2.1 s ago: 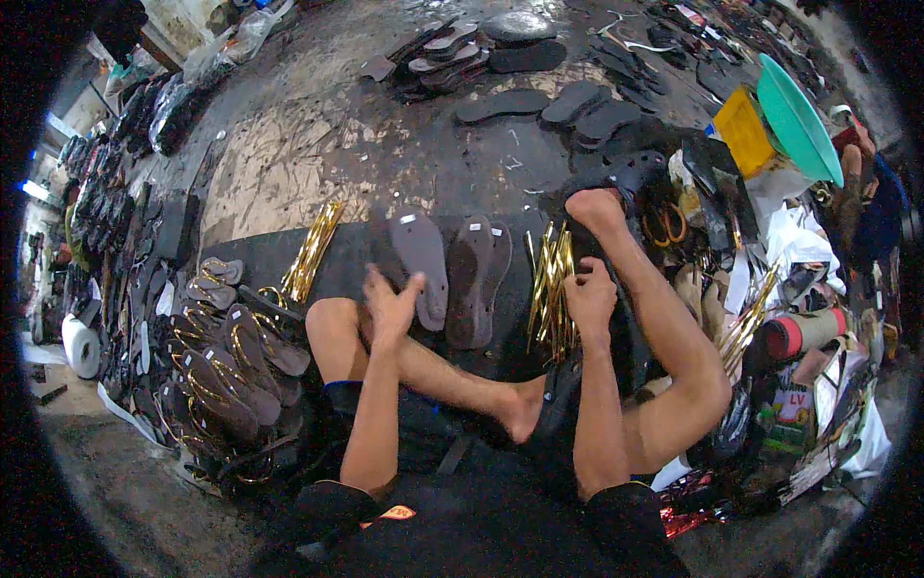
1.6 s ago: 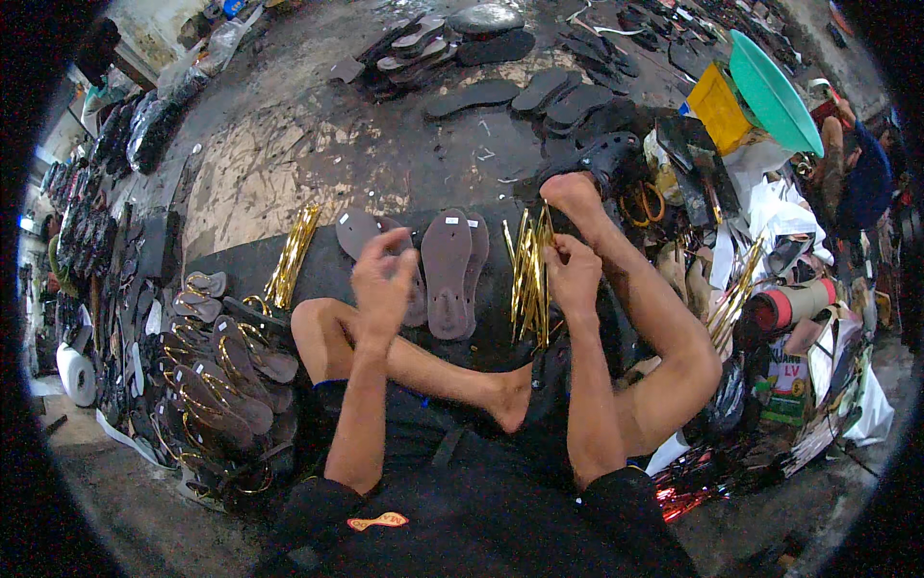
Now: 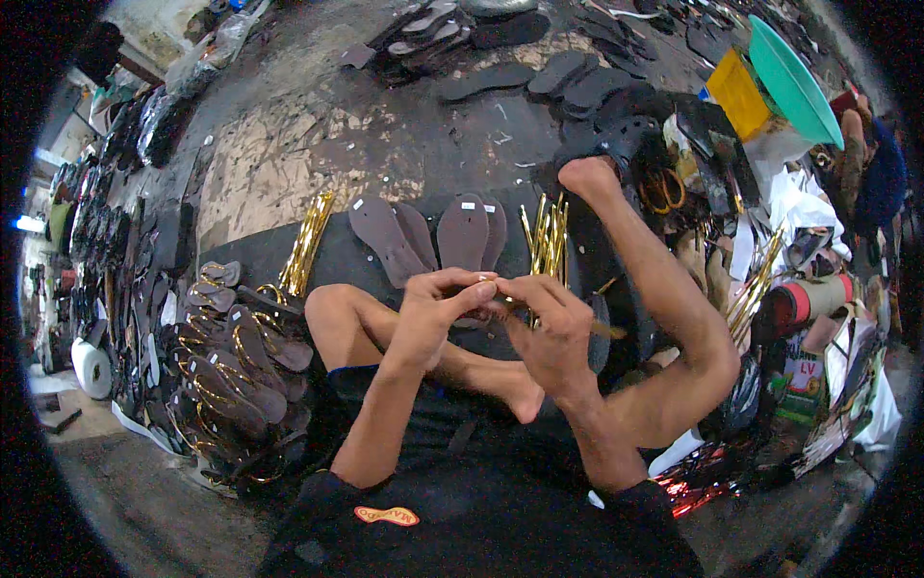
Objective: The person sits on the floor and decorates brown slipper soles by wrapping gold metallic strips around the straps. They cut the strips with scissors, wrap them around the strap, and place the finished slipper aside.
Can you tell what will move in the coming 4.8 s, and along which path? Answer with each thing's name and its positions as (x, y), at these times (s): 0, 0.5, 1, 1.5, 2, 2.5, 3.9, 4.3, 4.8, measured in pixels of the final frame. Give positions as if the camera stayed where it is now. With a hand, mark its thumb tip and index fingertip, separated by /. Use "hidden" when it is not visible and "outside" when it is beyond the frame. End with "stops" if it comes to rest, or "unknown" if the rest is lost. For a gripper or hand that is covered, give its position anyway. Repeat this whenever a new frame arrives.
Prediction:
brown slipper sole: (462, 243) (472, 260) (465, 311) (453, 317) (490, 317) (491, 269) (457, 224) (498, 261) (437, 272)
gold metallic strap: (541, 311) (582, 296) (519, 306) (516, 297) (520, 298) (543, 261) (526, 177) (536, 215) (486, 310)
left hand: (482, 288)/(488, 277) (454, 242)/(439, 214) (478, 306)/(473, 270) (485, 310)/(482, 267) (491, 318)/(501, 266) (467, 324)/(465, 257) (467, 277)/(470, 253) (470, 295)/(478, 267) (426, 255)/(405, 233)
right hand: (496, 300)/(499, 280) (527, 269)/(537, 261) (494, 282)/(511, 269) (502, 293)/(508, 282) (513, 298)/(512, 290) (557, 256)/(546, 229) (496, 282)/(506, 261) (507, 301)/(504, 286) (530, 255)/(527, 245)

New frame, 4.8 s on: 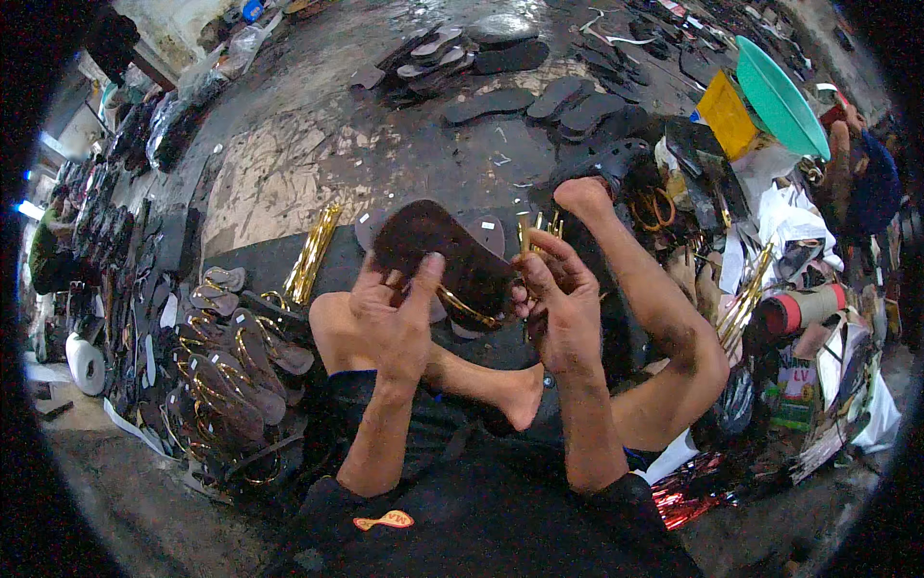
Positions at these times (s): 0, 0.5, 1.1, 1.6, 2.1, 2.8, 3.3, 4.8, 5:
brown slipper sole: (445, 260) (462, 281) (422, 302) (194, 415) (242, 389) stops
brown slipper sole: (368, 231) (368, 231) (368, 231) (368, 231) (371, 252) (411, 247) (411, 247) (472, 283) (474, 281)
gold metallic strap: (484, 312) (487, 310) (458, 297) (185, 409) hidden hidden hidden hidden hidden
gold metallic strap: hidden hidden hidden hidden (556, 266) (523, 279) (488, 273) (508, 290) (511, 304)
left hand: (431, 259)/(412, 239) (466, 297)/(452, 265) (373, 319)/(361, 294) (238, 439)/(239, 433) (399, 252)/(370, 233) (484, 269)/(479, 250) (477, 282)/(480, 259) (466, 306)/(462, 266) (467, 304)/(470, 260)
right hand: (525, 262)/(522, 253) (494, 274)/(496, 256) (503, 278)/(513, 254) (560, 255)/(573, 245) (558, 253)/(568, 251) (530, 285)/(532, 258) (500, 299)/(498, 266) (486, 286)/(501, 273) (482, 294)/(495, 280)

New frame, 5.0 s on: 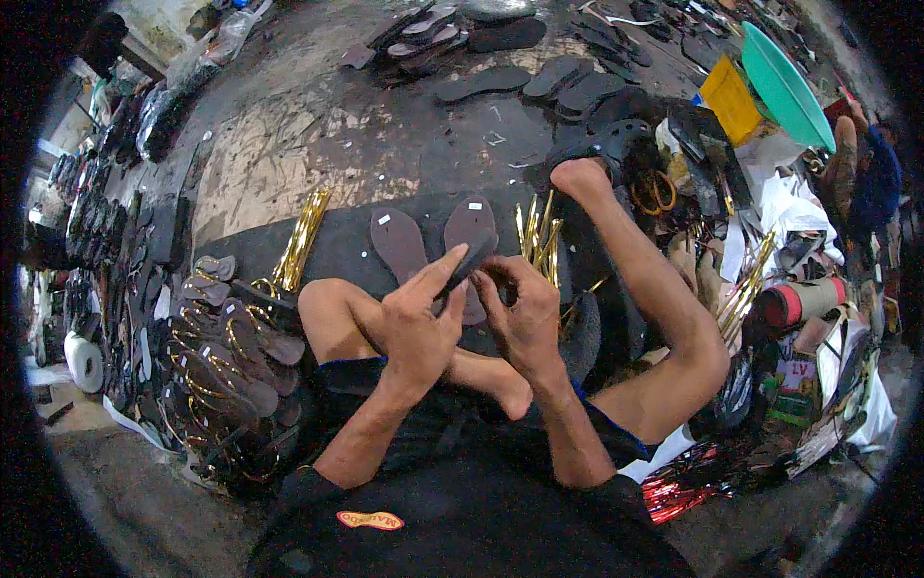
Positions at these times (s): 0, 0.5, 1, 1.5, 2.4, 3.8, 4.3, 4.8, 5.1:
brown slipper sole: (466, 266) (465, 269) (487, 262) (468, 254) (435, 212) (442, 256) (449, 273) (479, 262) (487, 260)
gold metallic strap: (505, 289) (490, 277) (500, 283) (525, 252) (490, 196) (481, 279) (483, 279) (520, 281) (511, 284)
left hand: (459, 290)/(462, 244) (460, 294)/(466, 246) (471, 296)/(483, 240) (440, 315)/(445, 254) (452, 271)/(450, 245) (446, 268)/(428, 251) (467, 290)/(448, 266) (471, 292)/(469, 261) (469, 316)/(444, 281)
right hand: (475, 279)/(489, 263) (493, 280)/(491, 268) (504, 290)/(493, 275) (538, 260)/(532, 228) (499, 263)/(501, 253) (492, 267)/(502, 252) (491, 269)/(495, 256) (483, 275)/(506, 229) (531, 245)/(532, 229)

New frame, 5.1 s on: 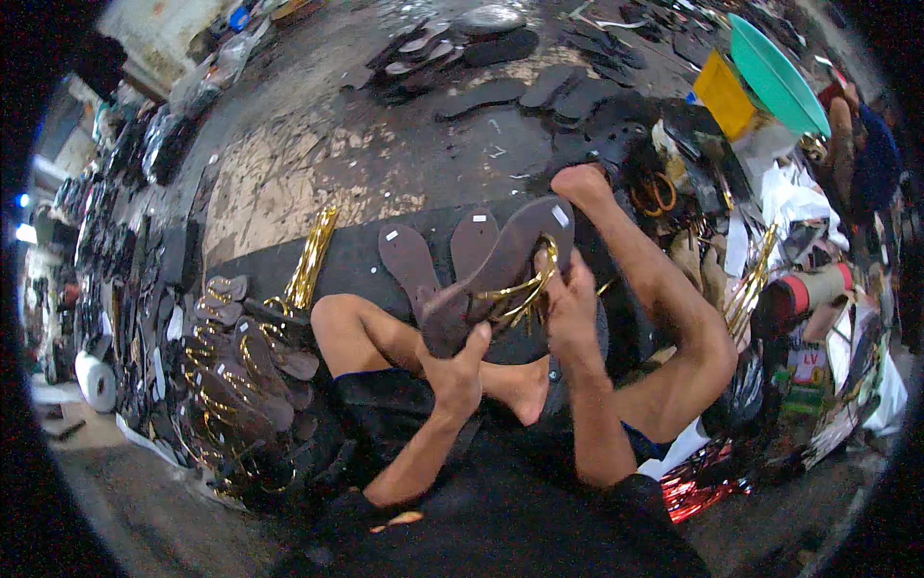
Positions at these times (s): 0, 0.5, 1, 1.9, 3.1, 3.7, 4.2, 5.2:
brown slipper sole: (495, 272) (481, 270) (497, 264) (543, 316) (541, 340) (332, 297) (251, 389) (251, 389)
gold metallic strap: (520, 293) (519, 280) (524, 276) (546, 306) (546, 324) (342, 282) hidden hidden
left hand: (480, 326)/(455, 294) (465, 303)/(453, 276) (477, 310)/(479, 278) (488, 355)/(509, 329) (538, 380)/(537, 359) (355, 323)/(336, 306) (242, 355)/(209, 349) (472, 281)/(473, 261)
right hand: (537, 254)/(538, 240) (533, 282)/(540, 257) (502, 295)/(505, 279) (564, 241)/(556, 236) (517, 297)/(521, 208) (576, 239)/(584, 235) (564, 229)/(567, 218) (503, 290)/(499, 271)

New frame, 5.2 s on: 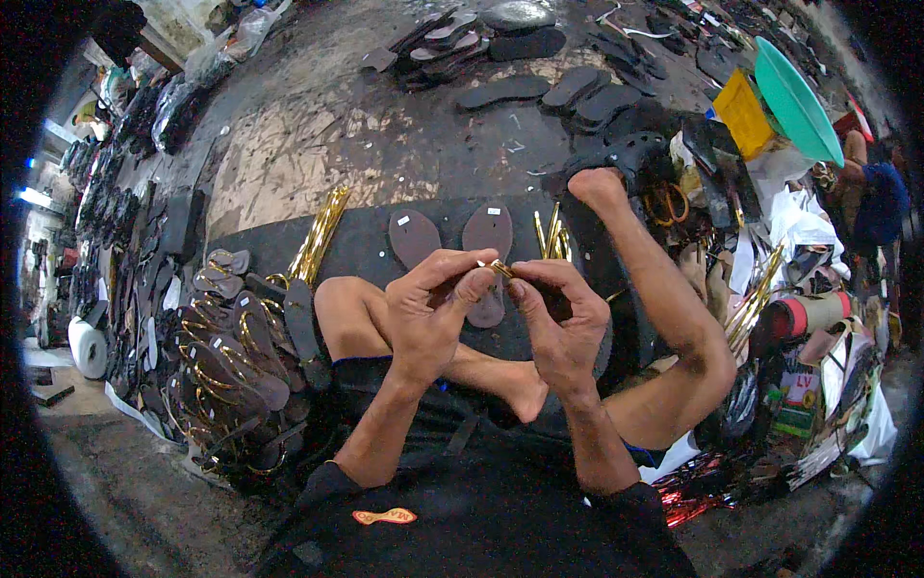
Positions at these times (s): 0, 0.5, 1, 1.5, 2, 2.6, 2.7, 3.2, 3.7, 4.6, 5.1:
brown slipper sole: (487, 260) (487, 260) (492, 281) (492, 289) (495, 287) (497, 286) (488, 281) (517, 285) (503, 263) (475, 219) (488, 238)
gold metallic strap: (500, 270) (584, 298) (595, 297) (535, 293) (532, 310) (524, 295) (519, 284) (534, 298) (549, 272) (542, 194) (519, 194)
left hand: (486, 274)/(487, 253) (496, 250)/(494, 242) (492, 260)/(487, 240) (496, 300)/(495, 263) (492, 306)/(495, 256) (494, 303)/(495, 256) (492, 302)/(496, 254) (498, 311)/(519, 260) (474, 331)/(478, 268) (479, 284)/(482, 264) (478, 277)/(489, 258)
right hand: (515, 285)/(513, 265) (533, 285)/(539, 273) (552, 275)/(559, 263) (514, 282)/(527, 271) (509, 296)/(518, 280) (508, 289)/(514, 278) (508, 291)/(513, 280) (528, 302)/(525, 291) (560, 274)/(555, 253) (523, 284)/(529, 269) (538, 280)/(535, 268)

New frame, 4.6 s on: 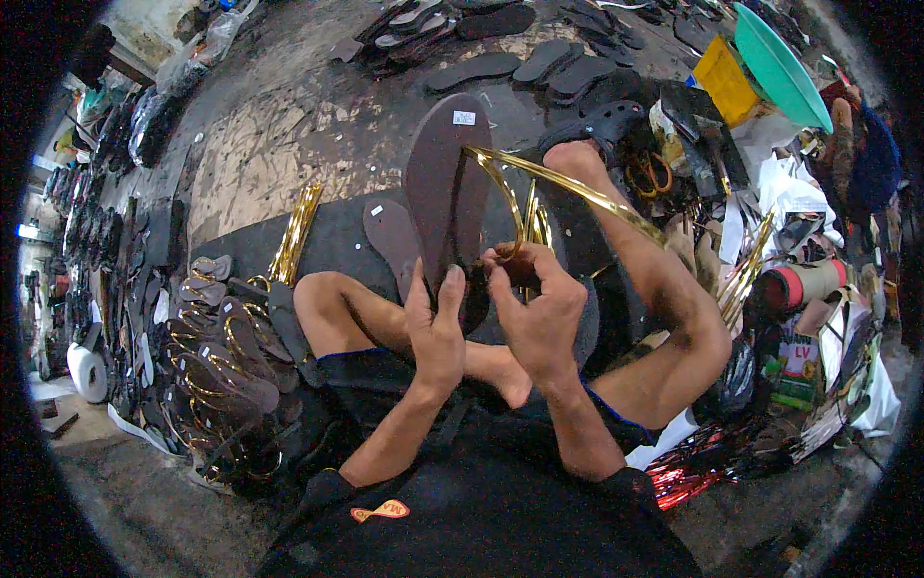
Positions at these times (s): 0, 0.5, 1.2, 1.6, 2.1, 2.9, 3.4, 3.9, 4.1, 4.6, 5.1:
brown slipper sole: (446, 202) (461, 221) (412, 239) (444, 246) (466, 272) (408, 281) (229, 362) (233, 379) stops
brown slipper sole: (391, 243) (391, 243) (391, 243) (391, 243) (391, 243) (391, 243) (391, 243) (399, 253) (438, 255) (448, 257) (445, 252)
gold metallic strap: (513, 171) (488, 173) (490, 287) (479, 277) (516, 270) (441, 283) (215, 352) hidden hidden hidden hidden
gold metallic strap: hidden hidden hidden hidden hidden hidden hidden (565, 272) (552, 273) (538, 263) (518, 273)
left hand: (453, 270)/(456, 249) (451, 262)/(462, 242) (393, 240)/(377, 210) (445, 255)/(427, 230) (452, 281)/(436, 251) (380, 330)/(351, 311) (268, 381)/(273, 378) (431, 251)/(396, 223) (466, 273)/(442, 231) (462, 268)/(450, 236) (503, 225)/(506, 210)
right hand: (499, 266)/(505, 250) (516, 261)/(512, 248) (552, 263)/(548, 245) (497, 252)/(504, 240) (504, 262)/(516, 222) (487, 276)/(499, 227) (548, 232)/(561, 220) (553, 229)/(563, 224) (546, 229)/(558, 227) (538, 230)/(546, 228) (521, 244)/(527, 228)

